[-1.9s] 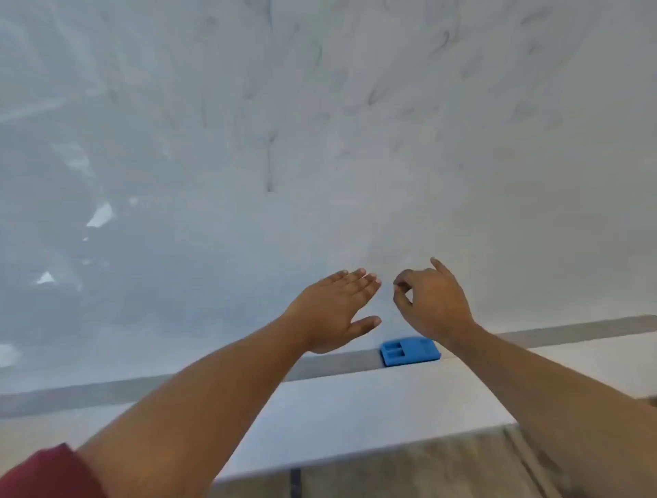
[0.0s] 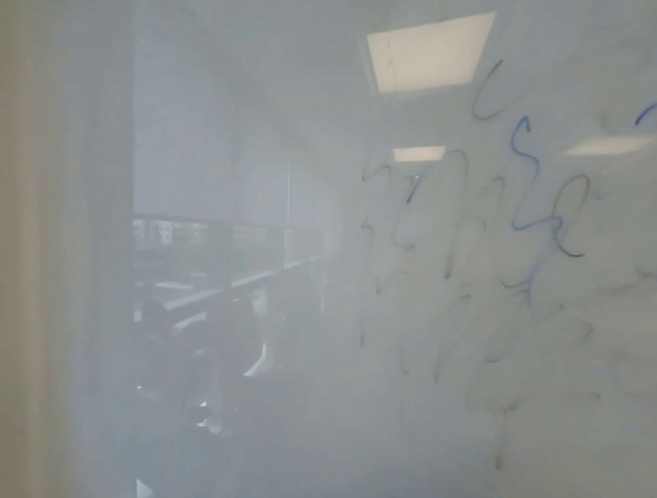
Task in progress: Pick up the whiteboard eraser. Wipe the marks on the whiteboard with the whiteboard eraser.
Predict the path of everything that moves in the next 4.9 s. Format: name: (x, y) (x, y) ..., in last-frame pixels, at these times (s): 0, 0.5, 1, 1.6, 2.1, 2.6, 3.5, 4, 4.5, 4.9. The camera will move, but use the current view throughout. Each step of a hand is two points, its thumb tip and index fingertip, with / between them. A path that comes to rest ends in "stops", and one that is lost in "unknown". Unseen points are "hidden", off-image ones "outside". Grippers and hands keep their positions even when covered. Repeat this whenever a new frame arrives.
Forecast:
blue whiteboard eraser: hidden hidden (365, 95) (384, 6) (386, 189) (380, 400) (438, 251) (497, 61) (558, 107) (600, 6)

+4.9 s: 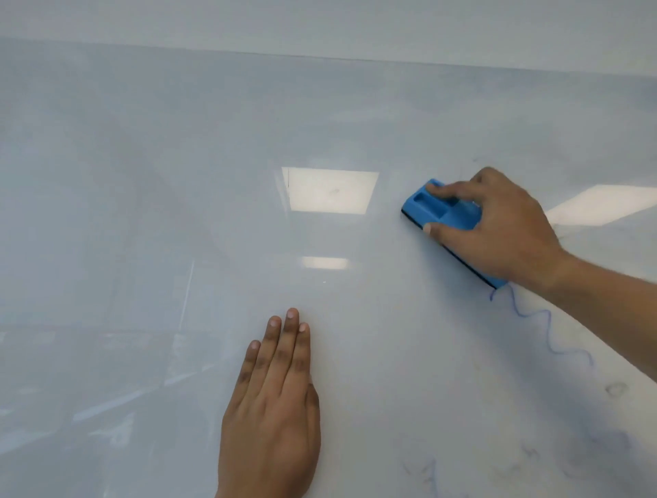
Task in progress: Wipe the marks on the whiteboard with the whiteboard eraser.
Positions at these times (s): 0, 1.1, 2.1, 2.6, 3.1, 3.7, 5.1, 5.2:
blue whiteboard eraser: (456, 228) (289, 207) (495, 226) (531, 279) (473, 429) outside outside outside
left hand: (297, 379)/(298, 325) (288, 377)/(297, 334) (360, 363)/(364, 318) (364, 366)/(362, 313) (359, 365)/(362, 310) (346, 425)/(351, 368) stops
right hand: (424, 218)/(424, 177) (273, 212)/(267, 172) (464, 227)/(467, 188) (497, 276)/(502, 235) (446, 428)/(442, 373) outside/(404, 475) outside outside/(519, 473)

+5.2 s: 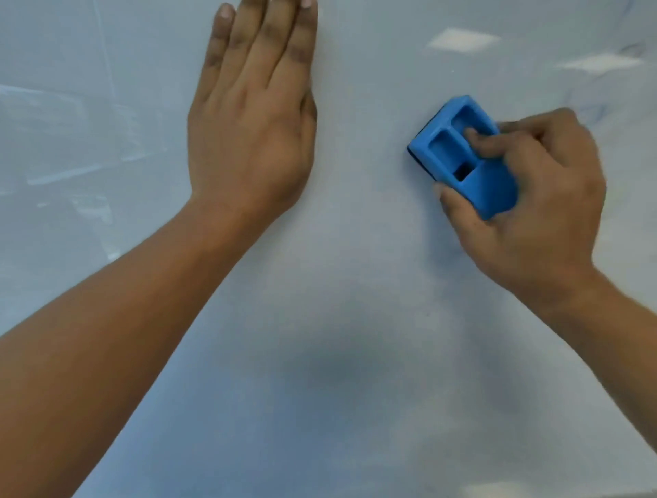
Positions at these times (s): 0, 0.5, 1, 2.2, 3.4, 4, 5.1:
blue whiteboard eraser: (476, 170) (516, 220) (606, 72) outside outside outside (569, 212)
left hand: (286, 75)/outside (359, 100)/(374, 7) (392, 117)/(400, 44) outside outside outside (469, 128)/(482, 52)
right hand: (442, 177)/(477, 138) (490, 229)/(519, 195) (562, 89)/(597, 30) outside outside outside (548, 213)/(579, 181)

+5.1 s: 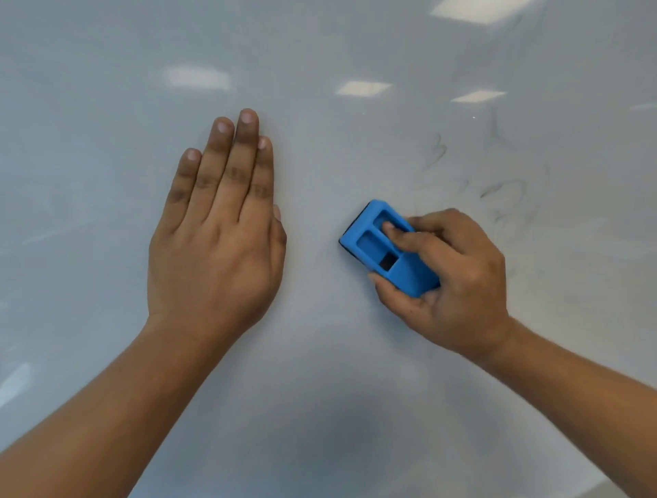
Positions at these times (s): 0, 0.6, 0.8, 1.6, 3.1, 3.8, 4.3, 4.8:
blue whiteboard eraser: (396, 257) (458, 363) (376, 442) (431, 343) (540, 240) (494, 243) (513, 227) (480, 202)
left hand: (261, 198)/(248, 128) (262, 202)/(252, 131) (258, 201)/(246, 130) (256, 205)/(245, 133) (237, 216)/(223, 151) (258, 212)/(252, 142) (259, 211)/(253, 140) (262, 206)/(252, 136)
right hand: (378, 261)/(398, 226) (430, 370)/(457, 354) (353, 463)/(369, 423) (412, 353)/(433, 326) (518, 234)/(543, 220) (467, 251)/(496, 231) (483, 239)/(513, 218) (448, 216)/(475, 191)

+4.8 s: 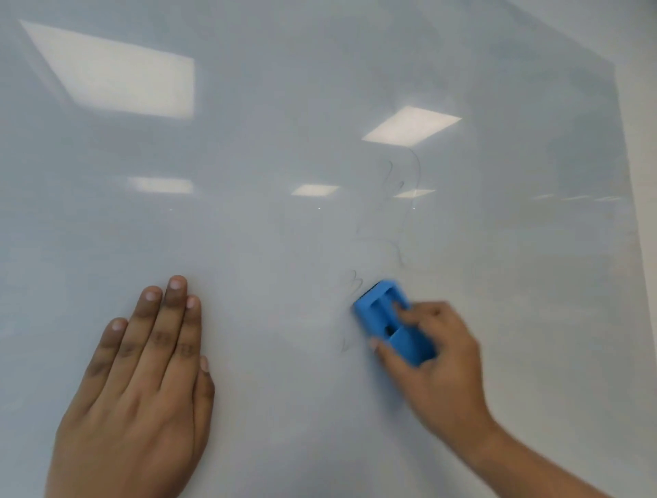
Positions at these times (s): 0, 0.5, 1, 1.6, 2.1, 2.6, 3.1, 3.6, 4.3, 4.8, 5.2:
blue whiteboard eraser: (396, 327) (384, 300) (395, 252) (383, 188) (420, 158) (330, 136) outside (386, 413) (321, 79) outside (287, 242)
left hand: (190, 357)/(182, 293) (188, 356)/(180, 294) (195, 357)/(184, 295) (196, 353)/(190, 295) (208, 340)/(204, 298) (191, 357)/(184, 297) (189, 369)/(188, 306) (187, 360)/(187, 297) outside outside outside
right hand: (372, 341)/(390, 317) (359, 314)/(380, 293) (368, 251)/(392, 234) (364, 195)/(382, 169) (401, 137)/(426, 124) (301, 127)/(327, 111) outside/(314, 495) (353, 413)/(377, 401) (296, 49)/(333, 35) outside (258, 244)/(284, 206)

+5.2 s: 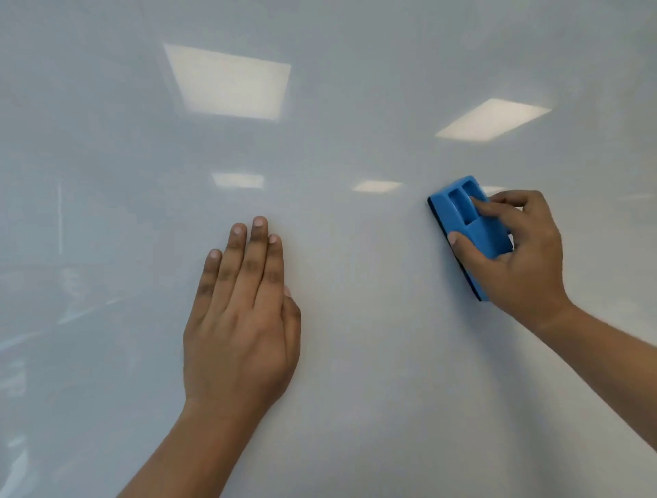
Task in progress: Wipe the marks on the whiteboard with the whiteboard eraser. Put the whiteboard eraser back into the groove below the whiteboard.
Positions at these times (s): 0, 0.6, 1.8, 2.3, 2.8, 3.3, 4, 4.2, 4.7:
blue whiteboard eraser: (474, 232) (328, 287) (456, 189) (422, 438) outside outside outside outside outside
left hand: (273, 286)/(262, 233) (291, 314)/(265, 233) (306, 281)/(284, 230) (323, 298)/(296, 249) outside outside outside outside outside
right hand: (451, 233)/(469, 202) (335, 311)/(326, 263) (436, 199)/(454, 170) (413, 470)/(394, 415) outside outside outside outside outside

